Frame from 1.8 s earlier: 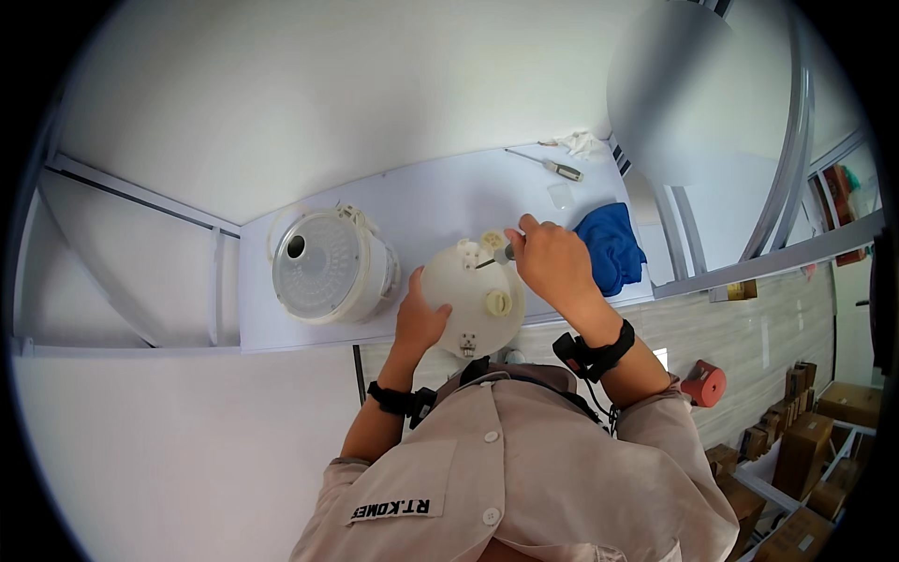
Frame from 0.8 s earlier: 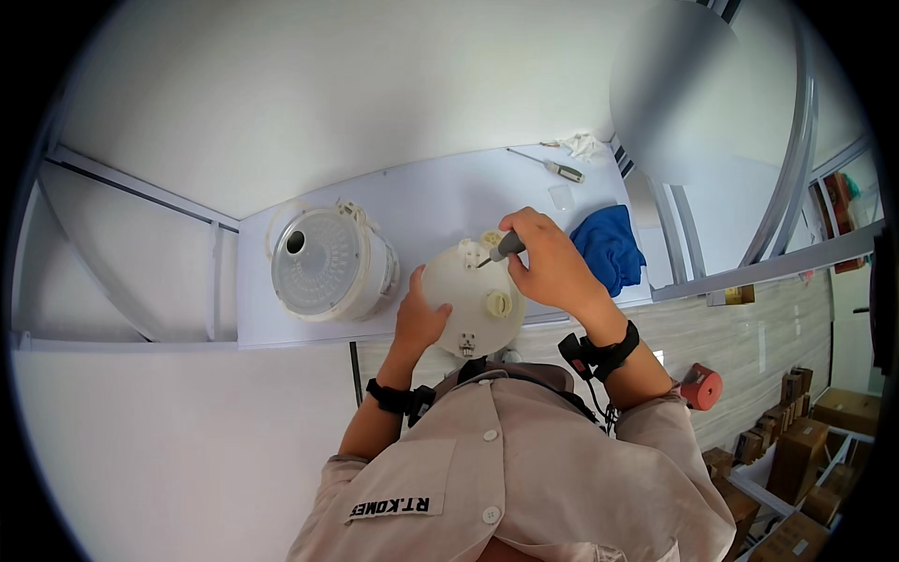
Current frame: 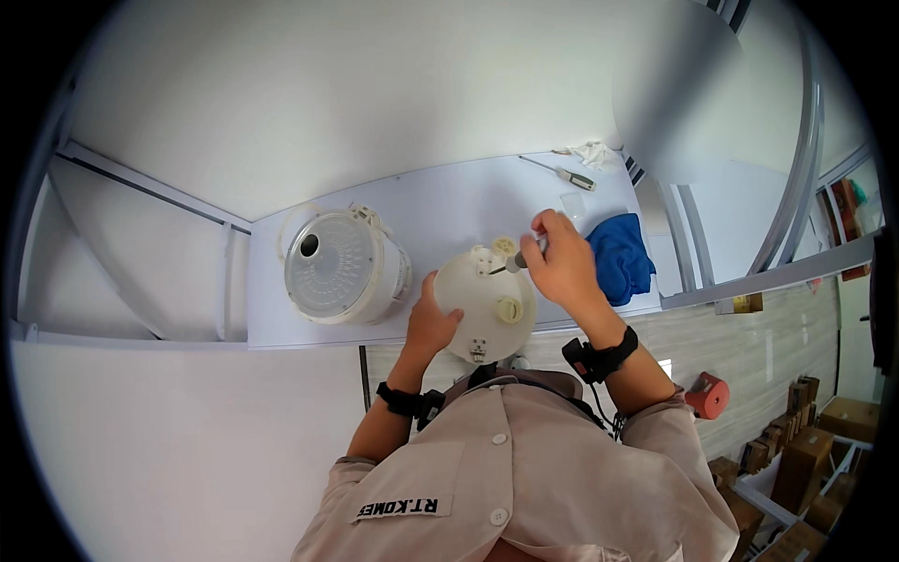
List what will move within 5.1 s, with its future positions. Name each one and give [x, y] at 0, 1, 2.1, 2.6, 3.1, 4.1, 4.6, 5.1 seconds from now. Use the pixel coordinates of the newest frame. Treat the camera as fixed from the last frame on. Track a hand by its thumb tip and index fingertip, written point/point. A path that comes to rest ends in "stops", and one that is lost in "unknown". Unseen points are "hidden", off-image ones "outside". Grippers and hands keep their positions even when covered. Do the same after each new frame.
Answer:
gray-handled screwdriver with black shaft: [521, 259] [521, 258] [539, 240] [537, 239] [529, 241] [528, 247] [527, 252] [539, 243]
right hand: [527, 250]/[533, 227] [525, 255]/[535, 234] [545, 236]/[553, 224] [542, 237]/[551, 223] [538, 246]/[540, 231] [535, 259]/[533, 246] [536, 263]/[534, 253] [547, 249]/[549, 237]

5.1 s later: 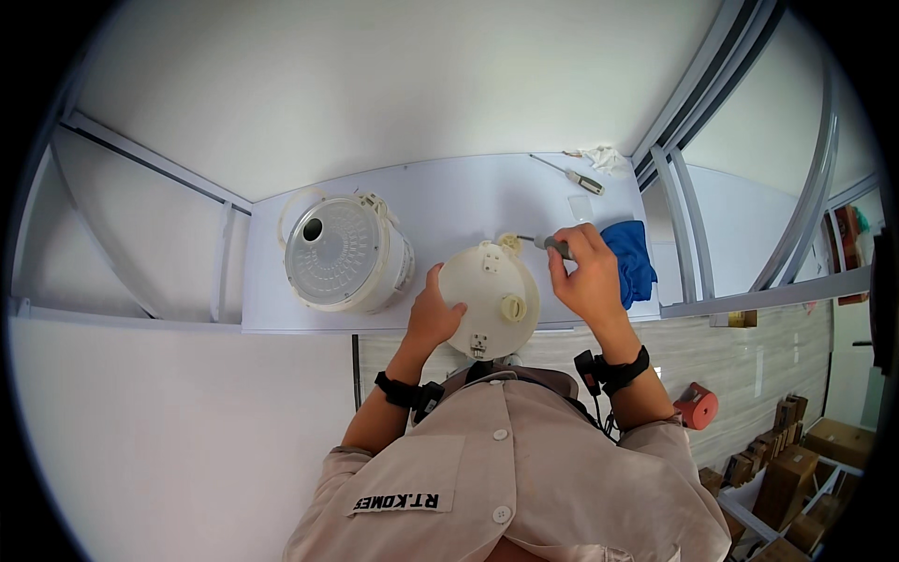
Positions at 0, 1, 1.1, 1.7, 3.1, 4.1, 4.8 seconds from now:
gray-handled screwdriver with black shaft: [548, 243] [557, 249] [557, 249] [573, 238] [589, 255] [540, 271] [528, 272]
left hand: [462, 306]/[439, 266] [462, 307]/[440, 267] [463, 306]/[440, 267] [457, 300]/[429, 264] [498, 237]/[498, 236] [481, 286]/[464, 245] [486, 286]/[472, 245]
right hand: [554, 250]/[558, 238] [573, 253]/[582, 245] [572, 253]/[580, 245] [593, 244]/[600, 236] [611, 259]/[618, 252] [558, 276]/[568, 263] [538, 282]/[545, 268]

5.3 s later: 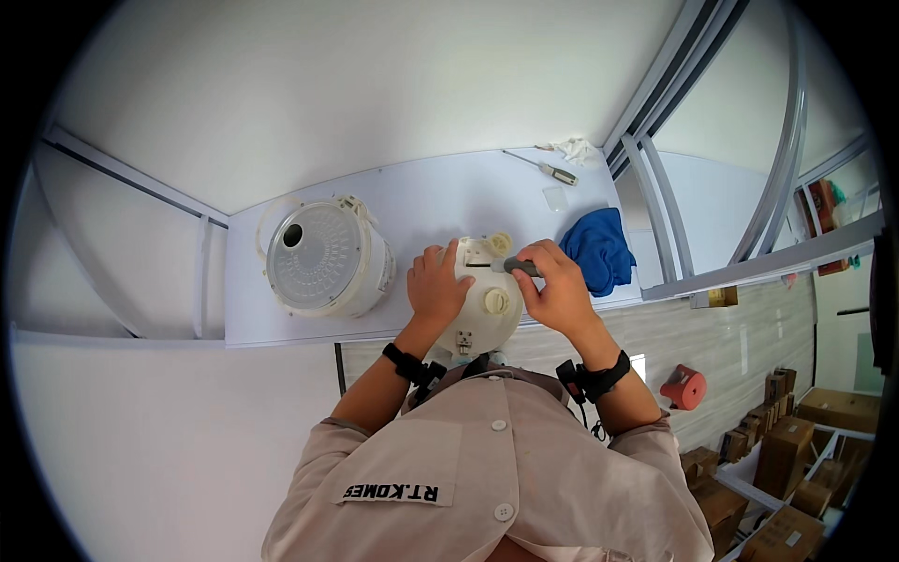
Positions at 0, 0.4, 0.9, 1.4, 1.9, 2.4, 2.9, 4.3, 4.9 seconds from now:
left hand: [469, 282]/[453, 242] [468, 282]/[458, 246] [470, 282]/[467, 266] [469, 283]/[466, 265] [471, 280]/[467, 259] [473, 280]/[463, 257] [474, 281]/[466, 263] stops
right hand: [518, 272]/[522, 259] [522, 266]/[527, 253] [521, 266]/[526, 252] [520, 265]/[525, 251] [510, 255]/[523, 243] [527, 264]/[529, 240] [526, 264]/[522, 239] [520, 270]/[527, 241] [513, 274]/[517, 248]

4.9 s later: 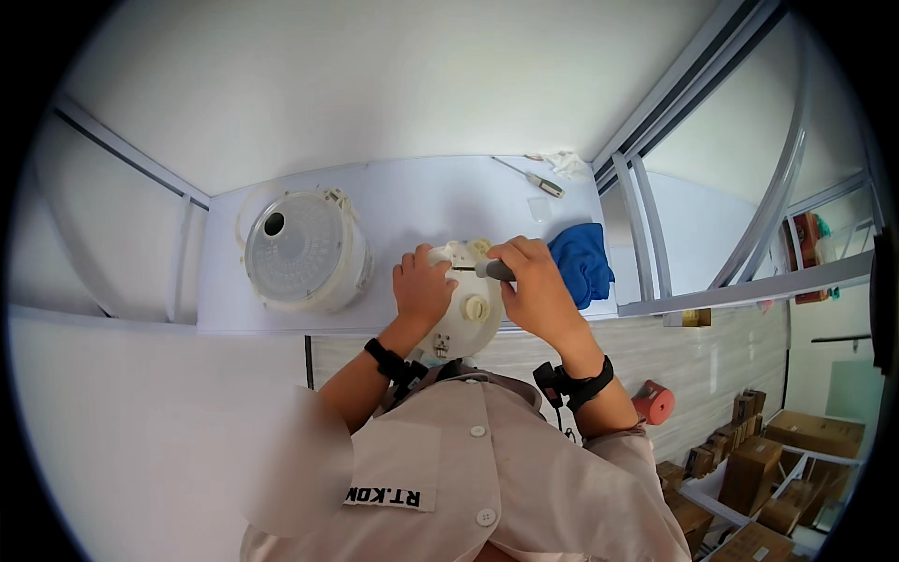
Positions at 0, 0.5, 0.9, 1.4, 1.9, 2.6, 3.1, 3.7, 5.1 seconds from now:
gray-handled screwdriver with black shaft: [487, 270] [481, 265] [486, 263] [494, 269] [484, 264] [497, 266] [505, 265] [520, 269] [523, 274]
left hand: [451, 284]/[447, 268] [453, 284]/[448, 266] [454, 285]/[448, 268] [452, 285]/[446, 268] [453, 285]/[447, 268] [453, 285]/[449, 266] [453, 283]/[452, 269] [457, 276]/[459, 272] [483, 305]/[476, 301]
right hand: [493, 282]/[499, 256] [488, 269]/[496, 240] [495, 276]/[506, 248] [503, 276]/[513, 251] [492, 271]/[496, 247] [514, 267]/[515, 252] [523, 266]/[525, 250] [537, 269]/[540, 256] [537, 276]/[542, 262]

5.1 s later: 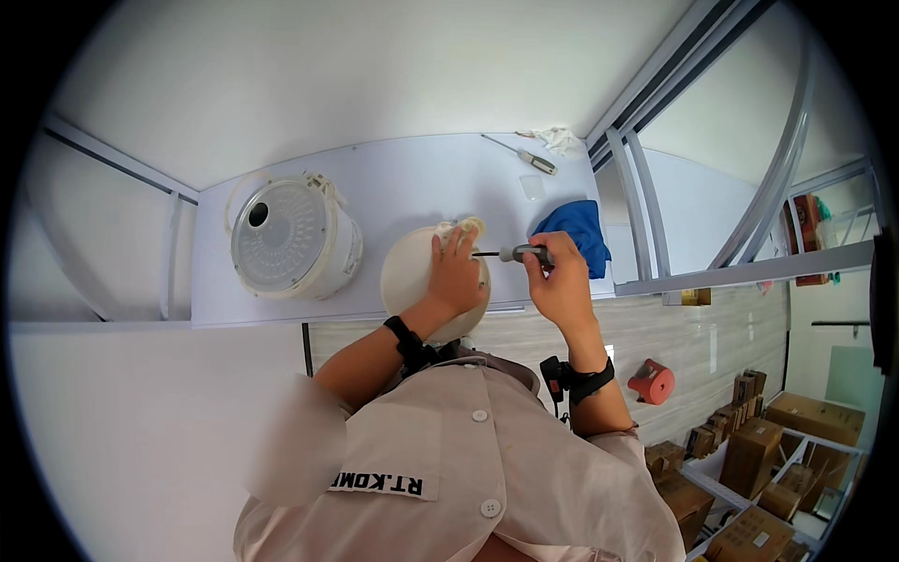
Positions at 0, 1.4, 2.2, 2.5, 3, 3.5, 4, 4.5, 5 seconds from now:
gray-handled screwdriver with black shaft: [514, 254] [516, 245] [504, 221] [498, 221] [502, 216] [480, 185] [472, 188] [485, 215] [486, 226]
left hand: [476, 285]/[469, 282] [452, 224]/[453, 222] [453, 218]/[454, 219] [448, 222]/[451, 211] [434, 241]/[431, 226] [446, 293]/[446, 256] [456, 306]/[448, 255] [459, 301]/[447, 251] [459, 299]/[444, 249]
right hand: [529, 256]/[533, 241] [535, 250]/[541, 240] [510, 227]/[516, 215] [505, 226]/[511, 214] [513, 221]/[521, 209] [482, 201]/[489, 183] [471, 203]/[478, 186] [492, 219]/[497, 207] [494, 236]/[497, 225]

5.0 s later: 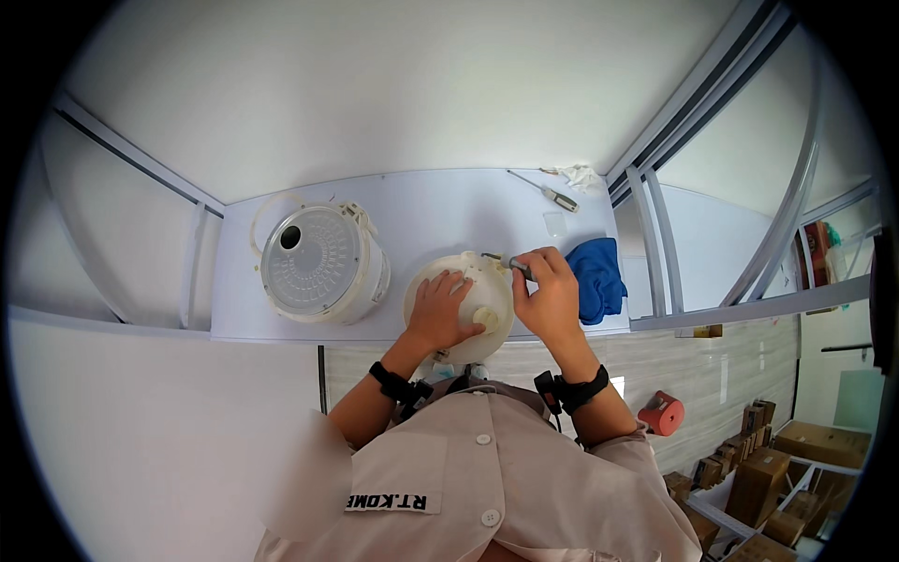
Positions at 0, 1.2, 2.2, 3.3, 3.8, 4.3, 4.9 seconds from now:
round white plastic cooker lid: [458, 308] [446, 313] [442, 317] [448, 315] [444, 315] [450, 306] [455, 309]
gray-handled screwdriver with black shaft: [511, 263] [514, 263] [537, 261] [531, 262] [500, 278] [512, 282] [531, 283]
left hand: [479, 331]/[468, 282] [459, 327]/[455, 285] [481, 256]/[480, 253] [455, 283]/[457, 271] [460, 334]/[447, 297] [456, 333]/[447, 290] [471, 318]/[450, 274]
right hand: [518, 273]/[521, 263] [522, 274]/[525, 263] [548, 271]/[554, 262] [546, 269]/[554, 257] [516, 277]/[521, 266] [528, 280]/[535, 272] [545, 281]/[554, 275]

